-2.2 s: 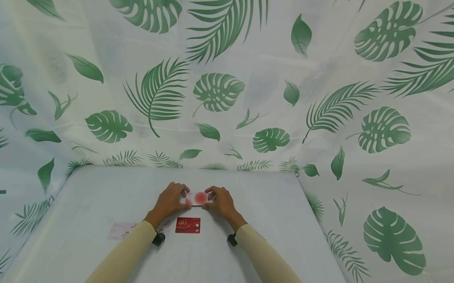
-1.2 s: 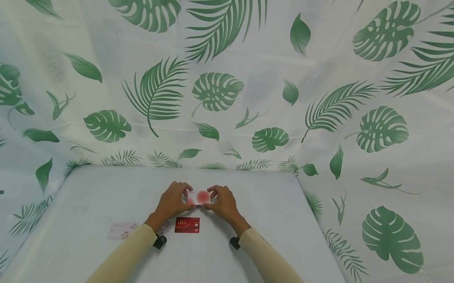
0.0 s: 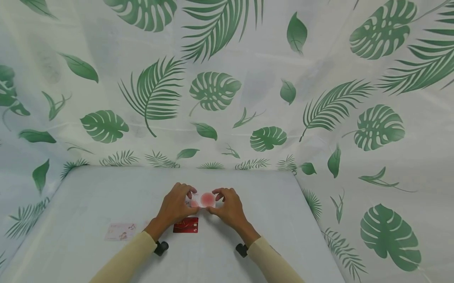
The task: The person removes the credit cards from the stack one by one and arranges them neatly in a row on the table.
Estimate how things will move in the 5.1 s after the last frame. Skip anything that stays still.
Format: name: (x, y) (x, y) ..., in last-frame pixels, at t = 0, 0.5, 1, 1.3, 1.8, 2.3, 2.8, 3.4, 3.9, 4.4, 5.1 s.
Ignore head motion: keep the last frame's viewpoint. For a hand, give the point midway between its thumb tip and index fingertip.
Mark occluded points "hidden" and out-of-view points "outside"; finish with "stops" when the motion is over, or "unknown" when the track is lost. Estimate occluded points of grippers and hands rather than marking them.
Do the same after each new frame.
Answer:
white card with red circle: (204, 200) (205, 203) (208, 205) (210, 208) (212, 213) (213, 216) (214, 219) (215, 222) stops
left hand: (206, 199) (207, 201) (210, 204) (212, 206) (215, 211) (216, 215) (217, 218) (219, 221) (217, 222) (216, 223) (214, 219)
right hand: (217, 199) (219, 202) (222, 205) (224, 208) (227, 212) (228, 216) (229, 219) (229, 222) (229, 223) (228, 224) (227, 219)

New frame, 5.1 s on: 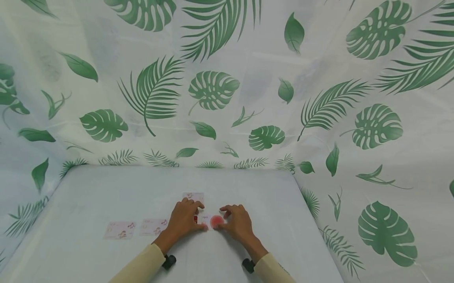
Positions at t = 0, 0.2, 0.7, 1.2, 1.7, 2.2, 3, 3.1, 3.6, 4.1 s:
left hand: (214, 217) (211, 214) (205, 207) (198, 202) (196, 199) stops
right hand: (226, 217) (224, 214) (218, 206) (214, 201) (211, 198) (208, 197) stops

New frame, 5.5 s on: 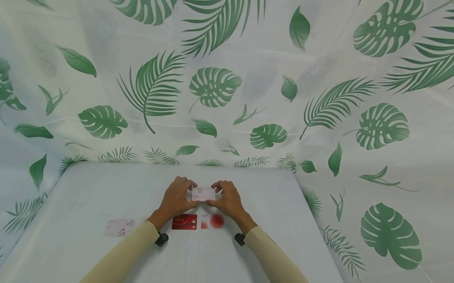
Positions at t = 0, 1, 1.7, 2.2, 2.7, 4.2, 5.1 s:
pale pink floral card: (204, 193) (212, 197) (219, 200) (225, 204) (229, 208) (239, 217) (239, 220)
left hand: (207, 193) (215, 196) (221, 199) (225, 203) (229, 207) (237, 217) (237, 220)
right hand: (217, 193) (226, 197) (234, 200) (238, 203) (244, 209) (255, 217) (255, 220)

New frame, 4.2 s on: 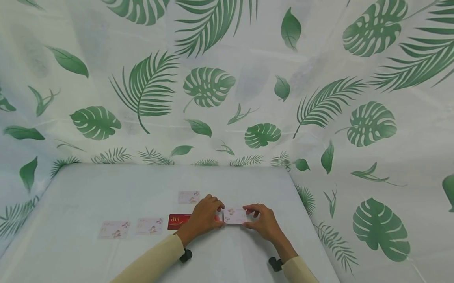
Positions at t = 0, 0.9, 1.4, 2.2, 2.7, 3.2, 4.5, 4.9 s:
left hand: (232, 215) (233, 219) (233, 218) (230, 216) (222, 211) (214, 207) (196, 199) (193, 197)
right hand: (251, 216) (250, 219) (250, 219) (245, 211) (236, 206) (226, 202) (209, 198) (206, 197)

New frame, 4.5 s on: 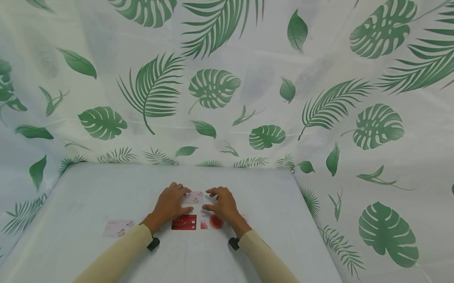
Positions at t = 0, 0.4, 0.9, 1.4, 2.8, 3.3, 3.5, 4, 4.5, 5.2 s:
pale pink floral card: (193, 197) (193, 197) (193, 197) (193, 197) (194, 196) (198, 195) (198, 194) (200, 194) (204, 194) (211, 196)
left hand: (200, 200) (197, 198) (196, 197) (197, 197) (198, 197) (201, 195) (203, 195) (204, 194) (208, 194) (214, 195)
right hand: (212, 198) (209, 197) (207, 196) (206, 196) (207, 196) (211, 194) (212, 194) (214, 194) (218, 194) (224, 195)

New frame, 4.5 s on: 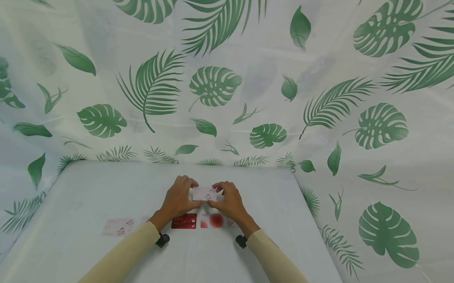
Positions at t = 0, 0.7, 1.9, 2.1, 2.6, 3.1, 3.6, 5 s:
pale pink floral card: (204, 193) (211, 195) (227, 202) (229, 203) (232, 204) (236, 206) (241, 209) (250, 211)
left hand: (208, 193) (215, 194) (226, 201) (227, 202) (230, 203) (233, 205) (237, 207) (246, 210)
right hand: (218, 193) (225, 194) (239, 202) (241, 203) (246, 205) (250, 206) (255, 209) (265, 211)

